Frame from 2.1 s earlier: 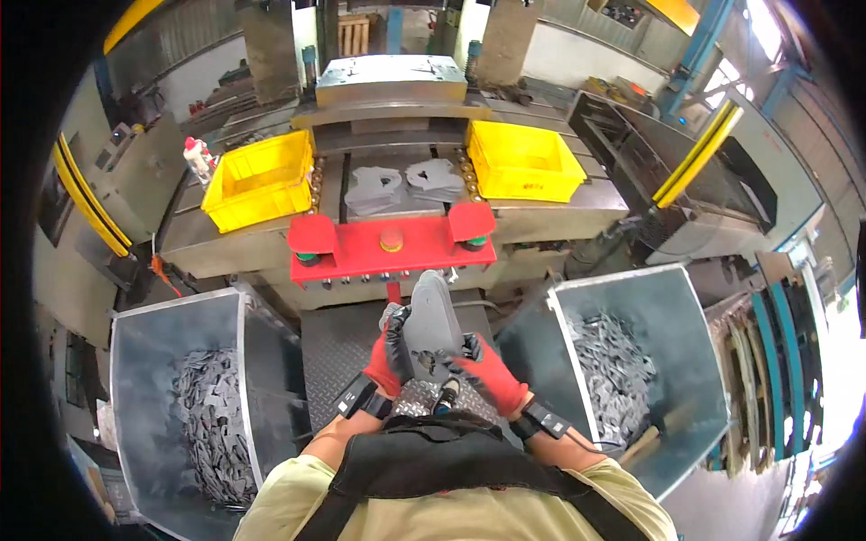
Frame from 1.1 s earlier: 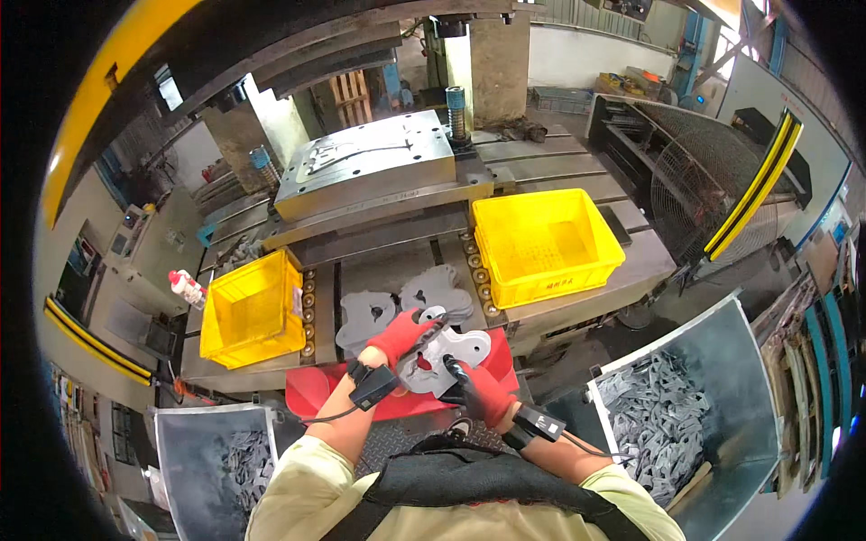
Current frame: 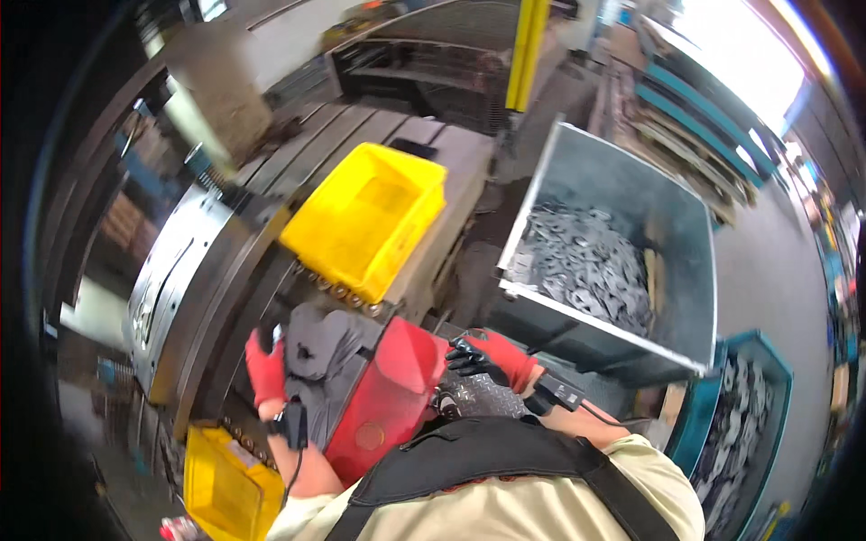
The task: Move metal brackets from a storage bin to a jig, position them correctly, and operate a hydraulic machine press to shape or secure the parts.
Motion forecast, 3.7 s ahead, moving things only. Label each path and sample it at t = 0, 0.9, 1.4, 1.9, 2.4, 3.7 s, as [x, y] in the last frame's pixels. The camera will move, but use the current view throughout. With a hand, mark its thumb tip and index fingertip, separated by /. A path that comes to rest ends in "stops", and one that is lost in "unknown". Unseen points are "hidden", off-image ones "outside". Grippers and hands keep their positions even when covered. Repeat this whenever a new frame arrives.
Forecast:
left hand: [283, 339]/[261, 328] [621, 421]/[624, 393] [684, 388]/[685, 368] [677, 363]/[676, 347] [708, 364]/[702, 349] [709, 376]/[700, 365]
right hand: [466, 337]/[454, 344] [666, 442]/[658, 442] [698, 445]/[688, 444] [720, 410]/[714, 412] [725, 395]/[722, 398] [719, 389]/[714, 394]

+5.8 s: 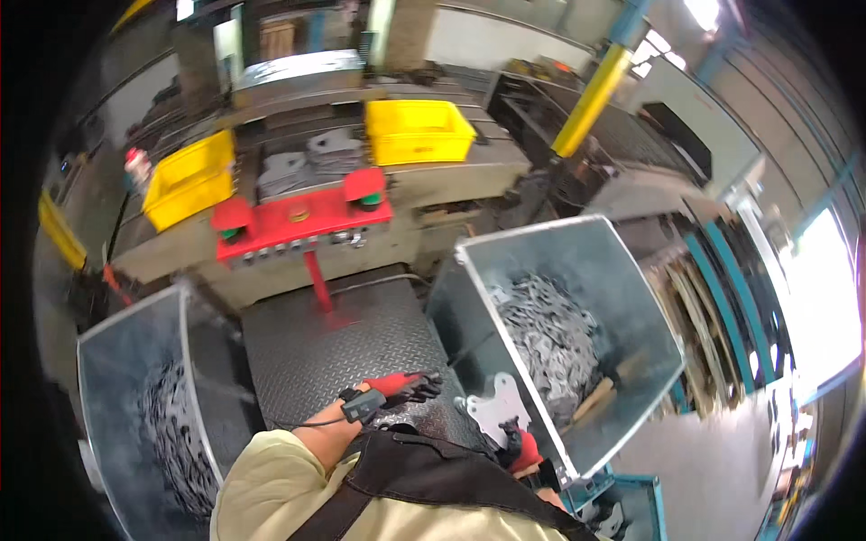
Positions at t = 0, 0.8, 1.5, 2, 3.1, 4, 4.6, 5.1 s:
stack of gray metal brackets: [498, 408] [285, 307] [294, 206] [278, 161] hidden hidden hidden hidden
left hand: [432, 391]/[446, 385] [260, 316]/[275, 295] [288, 208]/[298, 208] [272, 163]/[293, 165] [293, 176]/[304, 183] [495, 415]/[484, 431] [571, 518]/[553, 526] [550, 475]/[530, 481]
right hand: [501, 443]/[503, 430] [315, 289]/[293, 308] [299, 184]/[308, 183] [282, 149]/[285, 144] [430, 228]/[448, 230] [457, 528]/[455, 530] outside outside

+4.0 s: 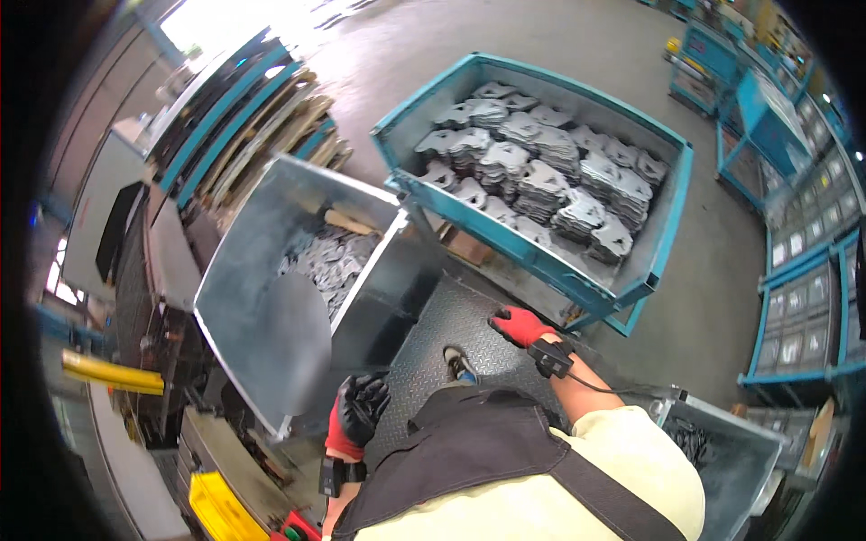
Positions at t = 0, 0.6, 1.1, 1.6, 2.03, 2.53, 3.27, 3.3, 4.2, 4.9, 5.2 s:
stack of gray metal brackets: [533, 233] [533, 233] [533, 233] [533, 233] [533, 233] [525, 235] [524, 233] [523, 232] [534, 248] [519, 204] [445, 218]
left hand: [348, 382]/[373, 378] [423, 223]/[443, 233] [401, 264]/[419, 276] [434, 275]/[447, 293] [444, 270]/[455, 290] unknown
right hand: [496, 322]/[505, 316] [563, 258]/[567, 270] [553, 236]/[571, 244] [537, 250]/[551, 234] [539, 255]/[549, 241] [540, 252]/[551, 246] [537, 250]/[549, 249] [536, 250]/[548, 249] [545, 261]/[556, 262] [538, 217]/[542, 222] [472, 222]/[472, 220]

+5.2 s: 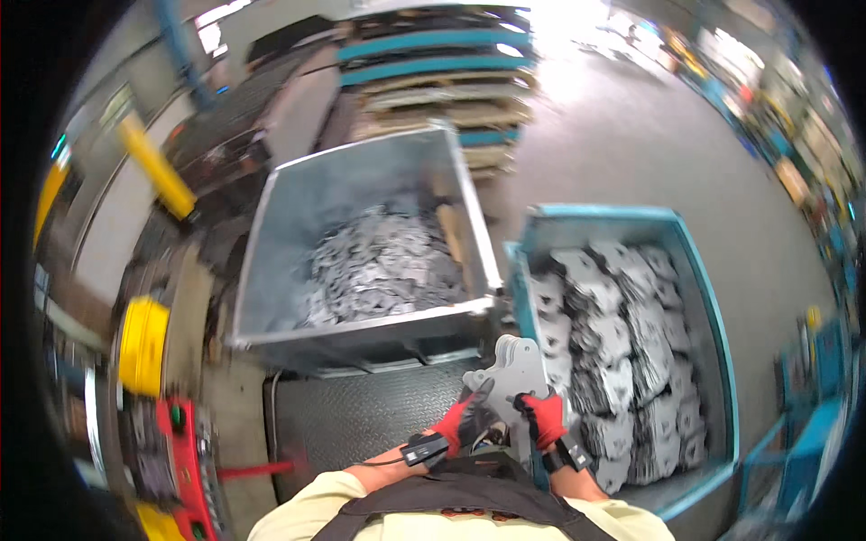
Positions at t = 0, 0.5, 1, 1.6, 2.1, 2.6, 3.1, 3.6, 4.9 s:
stack of gray metal brackets: [507, 379] [247, 446] [237, 503] [171, 445] [133, 426] [139, 422] [139, 422] [139, 422] hidden
left hand: [489, 390]/[502, 388] [240, 461]/[246, 449] [222, 507]/[229, 501] [162, 441]/[167, 443] [126, 416]/[127, 418] [140, 417]/[131, 413] [136, 443]/[124, 435] [216, 430]/[210, 406] [422, 375]/[428, 349]
right hand: [525, 398]/[528, 393] [260, 464]/[268, 438] [232, 497]/[237, 489] [167, 439]/[177, 447] [130, 427]/[143, 441] [146, 418]/[153, 431] [227, 403]/[232, 409] [360, 435]/[374, 439] [563, 416]/[573, 429]

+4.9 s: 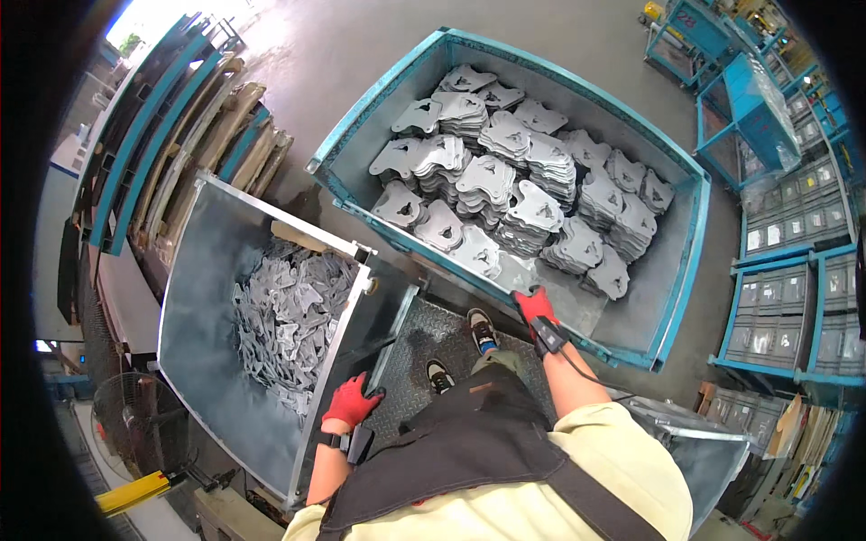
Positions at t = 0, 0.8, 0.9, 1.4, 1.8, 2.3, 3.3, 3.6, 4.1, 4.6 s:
left hand: [389, 399]/[370, 375] [428, 373]/[415, 360] [430, 371]/[416, 358] [433, 360]/[421, 349] [435, 365]/[423, 352] [439, 372]/[425, 360] [438, 380]/[424, 366] [440, 372]/[427, 360] stops
right hand: [520, 296]/[540, 292] [489, 270]/[506, 273] [490, 270]/[506, 274] [493, 272]/[507, 272] [492, 272]/[505, 271] [486, 276]/[497, 270] [489, 270]/[493, 248] [492, 266]/[497, 251] [491, 265]/[497, 252] [490, 275]/[506, 260]

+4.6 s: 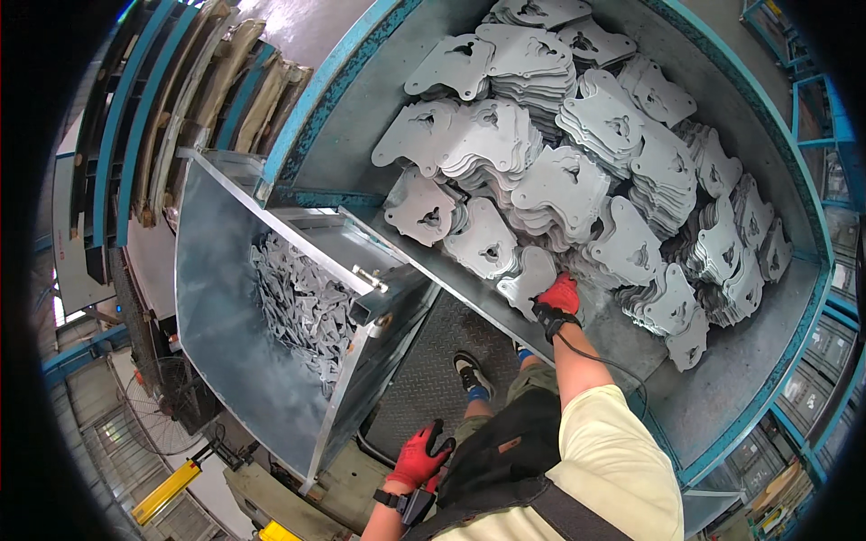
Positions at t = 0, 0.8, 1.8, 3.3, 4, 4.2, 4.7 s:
stack of gray metal brackets: [529, 281] [563, 266] [406, 525] outside stops
left hand: [457, 451]/[445, 424] [467, 449]/[455, 423] outside/[401, 528] outside outside outside outside
right hand: [543, 299]/[567, 279] [578, 278]/[584, 277] outside outside outside outside outside

